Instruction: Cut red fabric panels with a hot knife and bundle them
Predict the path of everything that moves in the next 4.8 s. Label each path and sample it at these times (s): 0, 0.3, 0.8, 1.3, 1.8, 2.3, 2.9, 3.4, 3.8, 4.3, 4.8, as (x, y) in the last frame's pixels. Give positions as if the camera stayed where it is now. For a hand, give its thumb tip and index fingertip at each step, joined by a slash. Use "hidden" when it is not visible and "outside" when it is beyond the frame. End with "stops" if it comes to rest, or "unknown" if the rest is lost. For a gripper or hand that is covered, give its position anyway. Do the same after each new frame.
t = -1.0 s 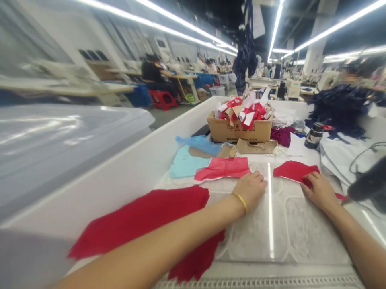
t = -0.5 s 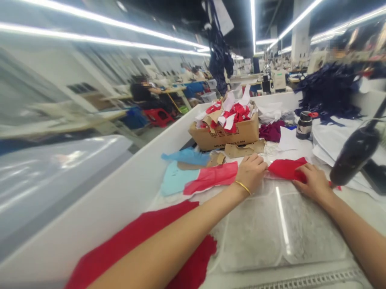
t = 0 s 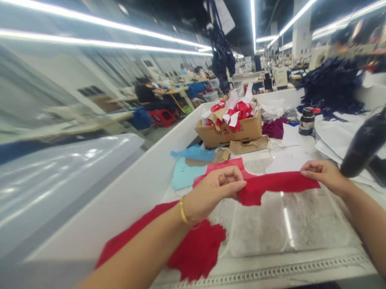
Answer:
red fabric panel: (274, 184) (271, 216) (270, 213) (268, 213) (255, 221) stops
sheer red mesh panel: (223, 167) (223, 167) (223, 167) (223, 167) (223, 167) (219, 172) (243, 181) (247, 274) (269, 213) hidden hidden
black hot knife: (364, 146) (364, 146) (364, 146) (364, 146) (364, 146) (364, 146) (364, 146) (364, 146) (364, 146) (319, 141) (331, 141)
left hand: (250, 182)/(240, 187) (239, 198)/(235, 201) (245, 226)/(248, 215) (249, 192)/(254, 187) (256, 177)/(257, 181) (240, 187)/(242, 173) (206, 183)/(211, 186) (229, 263)/(226, 271) (246, 206)/(241, 211) (297, 231)/(292, 201) (317, 220)/(307, 190)

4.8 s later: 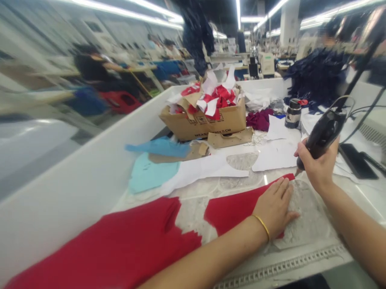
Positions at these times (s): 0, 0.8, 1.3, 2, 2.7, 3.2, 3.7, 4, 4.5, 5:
black hot knife: (321, 136) (321, 131) (310, 153) (284, 206) (285, 215) (264, 228) hidden hidden hidden hidden
left hand: (301, 216)/(292, 186) (304, 213)/(296, 184) (305, 212)/(297, 183) (277, 240)/(279, 222) (278, 256)/(276, 222) (222, 234)/(246, 216) (208, 244)/(231, 227) (215, 248)/(220, 241) (214, 234)/(224, 237) (219, 232)/(225, 238)

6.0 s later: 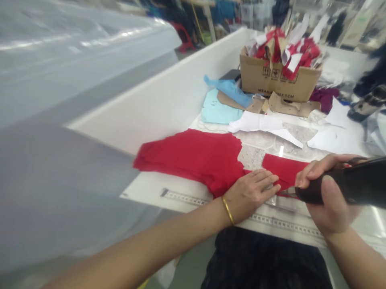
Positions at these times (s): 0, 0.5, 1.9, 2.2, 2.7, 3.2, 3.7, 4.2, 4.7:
black hot knife: (349, 183) (348, 183) (379, 184) (380, 185) outside outside (372, 163) (336, 116) (324, 106)
left hand: (272, 188)/(280, 187) (272, 189)/(281, 188) (285, 194)/(294, 193) (284, 195)/(295, 194) (292, 199)/(301, 197) (265, 184)/(285, 183) (296, 215)/(305, 202) (298, 204)/(289, 178) (301, 211)/(290, 174)
right hand: (321, 175)/(330, 162) (318, 176)/(323, 167) (344, 175)/(357, 159) (341, 176)/(352, 163) (363, 178)/(377, 166) outside (357, 149)/(371, 141) (296, 120)/(307, 115) (284, 113)/(290, 115)

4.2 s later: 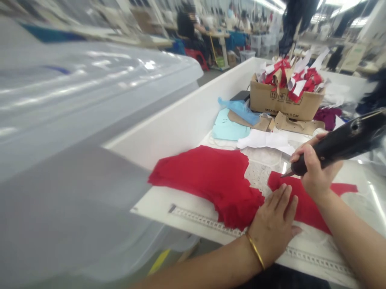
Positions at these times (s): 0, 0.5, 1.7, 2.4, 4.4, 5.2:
black hot knife: (341, 143) (329, 133) (325, 158) (328, 167) hidden (348, 145)
left hand: (306, 227)/(296, 197) (309, 235)/(296, 193) (315, 252)/(299, 209) (285, 209)/(280, 181) (288, 217)/(283, 211) (291, 212)/(285, 191)
right hand: (304, 145)/(313, 139) (292, 138)/(297, 138) (293, 157)/(302, 147) (305, 162)/(315, 149) unknown

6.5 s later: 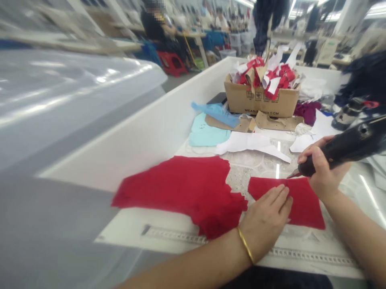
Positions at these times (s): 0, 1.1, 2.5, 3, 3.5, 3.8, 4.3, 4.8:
red fabric panel: (297, 200) (297, 200) (297, 200) (295, 201) (287, 227) (268, 236) (205, 169) (200, 182)
black hot knife: (344, 146) (367, 155) outside outside (360, 188) stops
left hand: (289, 212)/(290, 198) (308, 210)/(315, 202) (304, 211)/(315, 201) (278, 181)/(278, 180) (278, 222)/(268, 226) (259, 242)/(246, 249) (123, 168)/(149, 168) (144, 194)/(169, 182)
right hand: (310, 147)/(318, 141) (334, 150)/(340, 147) (355, 137)/(371, 140) (362, 137)/(383, 141) (316, 182)/(317, 180) (280, 178)/(276, 178) (268, 167)/(266, 169) (264, 169)/(262, 165)

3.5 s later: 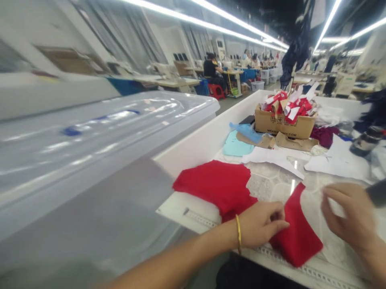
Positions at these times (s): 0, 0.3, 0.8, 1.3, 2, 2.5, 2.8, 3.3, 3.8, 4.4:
red fabric panel: (294, 232) (278, 240) (240, 168) (227, 184) hidden hidden hidden hidden hidden hidden
white paper pattern piece: (271, 158) (271, 158) (271, 158) (271, 158) (288, 180) (290, 186) stops
blue fabric piece: (246, 131) (246, 131) (246, 131) (246, 131) (240, 128) (252, 125) (268, 136) (279, 138) (292, 140) (295, 161)
brown cardboard pattern piece: (258, 141) (258, 141) (258, 141) (258, 141) (258, 141) (270, 129) (279, 137) (287, 126) (302, 142) (302, 118)
larger brown cardboard pattern piece: (296, 143) (296, 143) (296, 143) (296, 143) (296, 143) (296, 143) (296, 143) (296, 143) (307, 148) (313, 126)
sheer white fabric piece: hidden hidden hidden hidden hidden hidden hidden (279, 149) (290, 152) (293, 142)
left hand: (287, 226)/(278, 227) (270, 236)/(258, 239) (194, 162)/(204, 165) (192, 185)/(207, 179) (256, 141)/(256, 135) (251, 127)/(249, 123) (270, 139)/(268, 134) (278, 139)/(275, 137) (296, 142)/(294, 139) (305, 141)/(297, 143)
right hand: (323, 195)/(323, 192) (293, 191)/(289, 191) (282, 172)/(280, 173) (279, 181)/(277, 177) (314, 195)/(309, 197) (319, 198)/(313, 205) (318, 196)/(312, 207) (319, 196)/(315, 207) (315, 195)/(319, 207) (321, 178)/(314, 174)

